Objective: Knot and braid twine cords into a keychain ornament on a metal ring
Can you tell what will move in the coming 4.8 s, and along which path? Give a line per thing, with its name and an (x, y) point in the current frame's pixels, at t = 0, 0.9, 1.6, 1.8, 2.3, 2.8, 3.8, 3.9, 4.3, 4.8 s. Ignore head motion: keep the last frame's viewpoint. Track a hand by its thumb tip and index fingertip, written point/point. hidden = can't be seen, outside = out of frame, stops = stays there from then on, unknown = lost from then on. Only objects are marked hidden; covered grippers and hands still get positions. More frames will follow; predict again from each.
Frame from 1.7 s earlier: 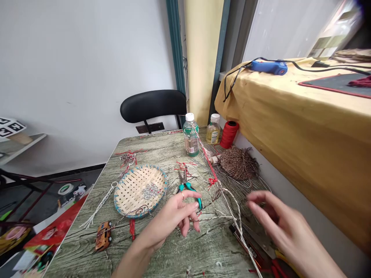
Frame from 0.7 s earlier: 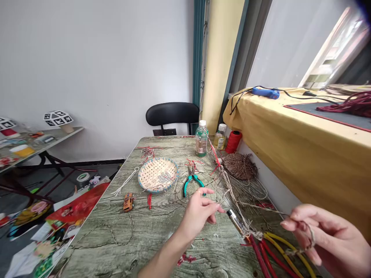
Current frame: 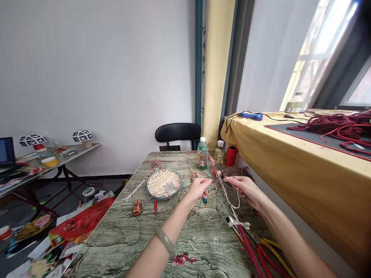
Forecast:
left hand: (213, 180)/(213, 181) (211, 177)/(211, 177) (202, 187)/(205, 192) (219, 183)/(225, 192) (222, 188)/(223, 189) (219, 188)/(220, 189) (178, 180)/(177, 178) (174, 181)/(174, 179) (176, 186)/(175, 183) (167, 181)/(165, 178)
right hand: (225, 177)/(225, 184) (224, 176)/(221, 176) (232, 179)/(231, 187) (227, 186)/(231, 198) (224, 194)/(230, 202) (222, 193)/(226, 201) (238, 191)/(237, 184) (237, 190)/(238, 188) (240, 193)/(239, 194) (236, 192)/(233, 193)

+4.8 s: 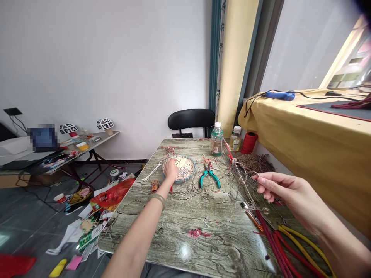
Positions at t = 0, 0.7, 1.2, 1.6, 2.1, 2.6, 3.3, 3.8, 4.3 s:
beige twine cords on a metal ring: (242, 179) (243, 179) (246, 182) (248, 183) (245, 183) (245, 183) (248, 190) stops
small silver bead: hidden hidden (236, 187) (234, 188) (241, 190) (246, 189) (258, 201) (285, 213) (290, 194)
left hand: (181, 165)/(179, 162) (194, 165)/(194, 163) (237, 190)/(236, 185) (235, 189)/(231, 184) (241, 190)/(237, 184) (245, 189)/(244, 188) (263, 225)/(269, 222) (215, 201)/(217, 202) (210, 184)/(212, 182)
right hand: (258, 177)/(253, 179) (258, 181)/(253, 182) (254, 189)/(248, 185) (259, 195)/(256, 190) (251, 201)/(246, 193) (255, 199)/(249, 192) (260, 201)/(256, 196) (288, 215)/(281, 204) (293, 198)/(290, 191)

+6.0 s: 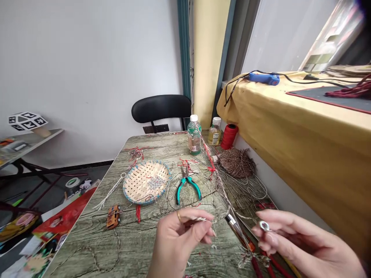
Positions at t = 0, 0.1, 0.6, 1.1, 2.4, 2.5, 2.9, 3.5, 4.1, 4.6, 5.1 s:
beige twine cords on a metal ring: (230, 207) (228, 203) (236, 228) (247, 251) (245, 252) (246, 249) (246, 245) (242, 230) (233, 220) (243, 229) (232, 224)
small silver bead: (264, 225) (254, 222) (246, 245) (249, 275) outside outside outside hidden hidden hidden hidden
left hand: (210, 223)/(213, 222) (216, 222)/(221, 225) (232, 265)/outside outside (223, 266)/(217, 268) outside/(233, 273) outside/(240, 264) outside (224, 220)/(223, 215) (254, 243)/(243, 238) (238, 255)/(234, 248)
right hand: (258, 236)/(254, 217) (254, 232)/(248, 216) (248, 254)/(242, 239) outside/(248, 272) outside outside outside/(264, 265) (319, 243)/(309, 226) (233, 231)/(222, 217) (256, 235)/(248, 230) (239, 232)/(235, 215)

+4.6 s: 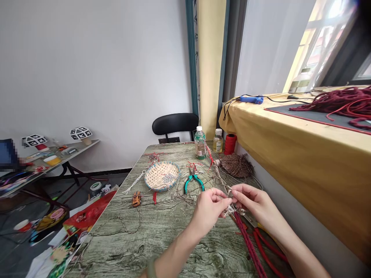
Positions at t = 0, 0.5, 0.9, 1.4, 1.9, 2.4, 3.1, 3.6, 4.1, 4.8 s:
left hand: (231, 198)/(227, 200) (223, 209)/(222, 208) (228, 191)/(228, 191) (225, 190)/(225, 192) (230, 191)/(228, 195) (224, 185)/(226, 191) (223, 192)/(226, 191) (224, 189)/(222, 191) (228, 187)/(226, 189) (225, 191)/(221, 191)
right hand: (232, 191)/(230, 194) (225, 195)/(224, 189) (228, 192)/(229, 186) (228, 191)/(230, 187) (229, 198)/(229, 188) (229, 197)/(230, 188) (228, 190)/(227, 195) (225, 189)/(227, 197) (227, 194)/(230, 200) (227, 193)/(229, 199)

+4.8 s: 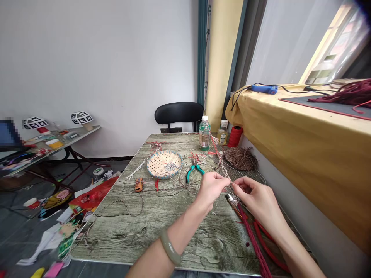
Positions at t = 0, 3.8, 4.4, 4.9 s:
right hand: (233, 185)/(234, 190) (225, 175)/(227, 182) (225, 174)/(226, 180) unknown

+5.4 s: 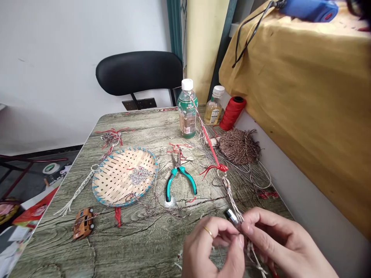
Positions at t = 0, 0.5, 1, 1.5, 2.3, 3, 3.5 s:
beige twine cords on a metal ring: (237, 212) (235, 209) (229, 197) (226, 197) (227, 205) (235, 215) (235, 215)
small silver bead: hidden (244, 246) hidden hidden hidden (231, 251) (232, 252)
right hand: (240, 222)/(242, 240) (240, 210)/(242, 226) (227, 187)/(229, 198) (224, 187)/(227, 200) (227, 218)/(218, 200) (233, 250)/(225, 235) (246, 238)/(240, 229)

